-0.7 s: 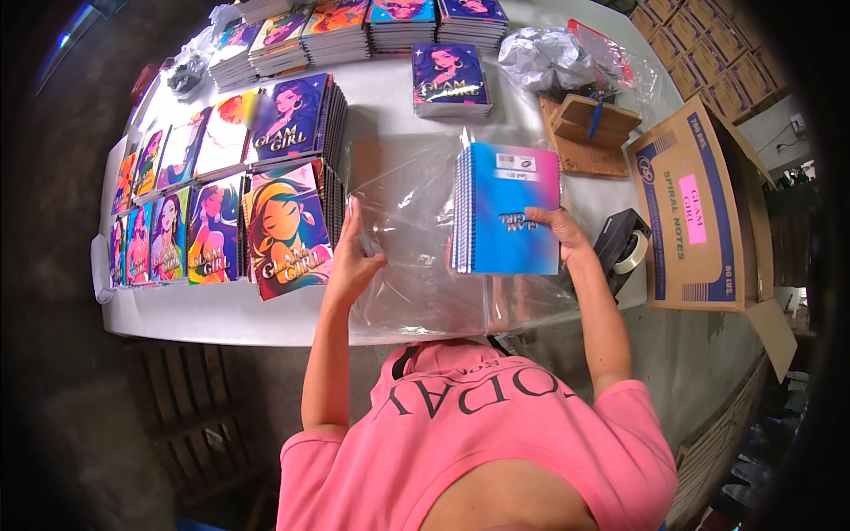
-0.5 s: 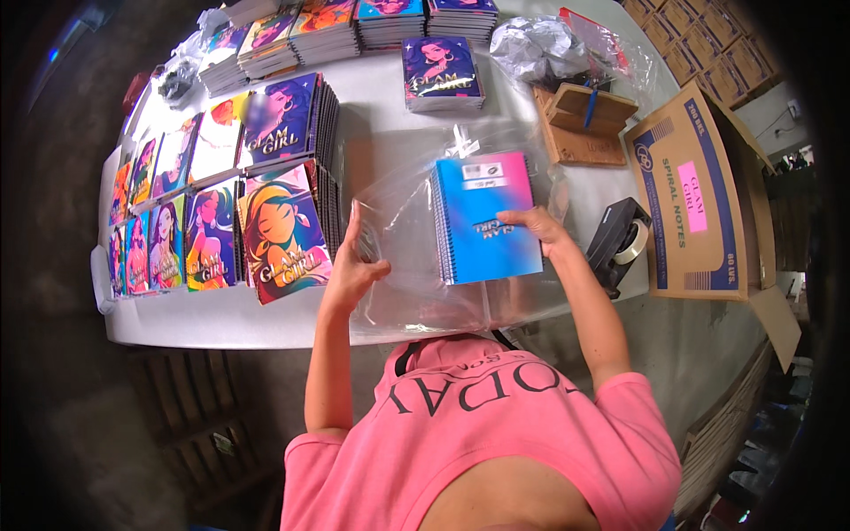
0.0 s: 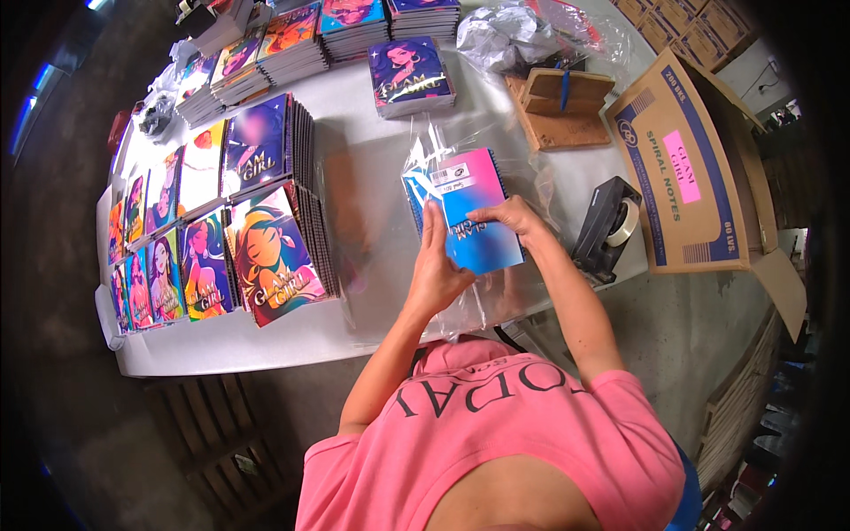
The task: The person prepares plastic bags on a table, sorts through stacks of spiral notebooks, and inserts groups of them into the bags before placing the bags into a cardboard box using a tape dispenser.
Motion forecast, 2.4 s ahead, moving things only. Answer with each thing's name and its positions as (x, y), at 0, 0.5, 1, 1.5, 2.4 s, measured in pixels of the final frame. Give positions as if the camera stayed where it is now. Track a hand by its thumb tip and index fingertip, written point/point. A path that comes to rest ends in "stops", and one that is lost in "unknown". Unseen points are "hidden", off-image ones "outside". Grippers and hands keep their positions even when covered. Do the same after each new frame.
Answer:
left hand: (460, 271)/(429, 199) (476, 269)/(462, 192) (504, 262)/(446, 186) (457, 266)/(446, 221) (471, 266)/(453, 218)
right hand: (471, 216)/(473, 210) (470, 216)/(474, 212) (472, 209)/(500, 176) (464, 226)/(496, 179) (539, 233)/(545, 228)

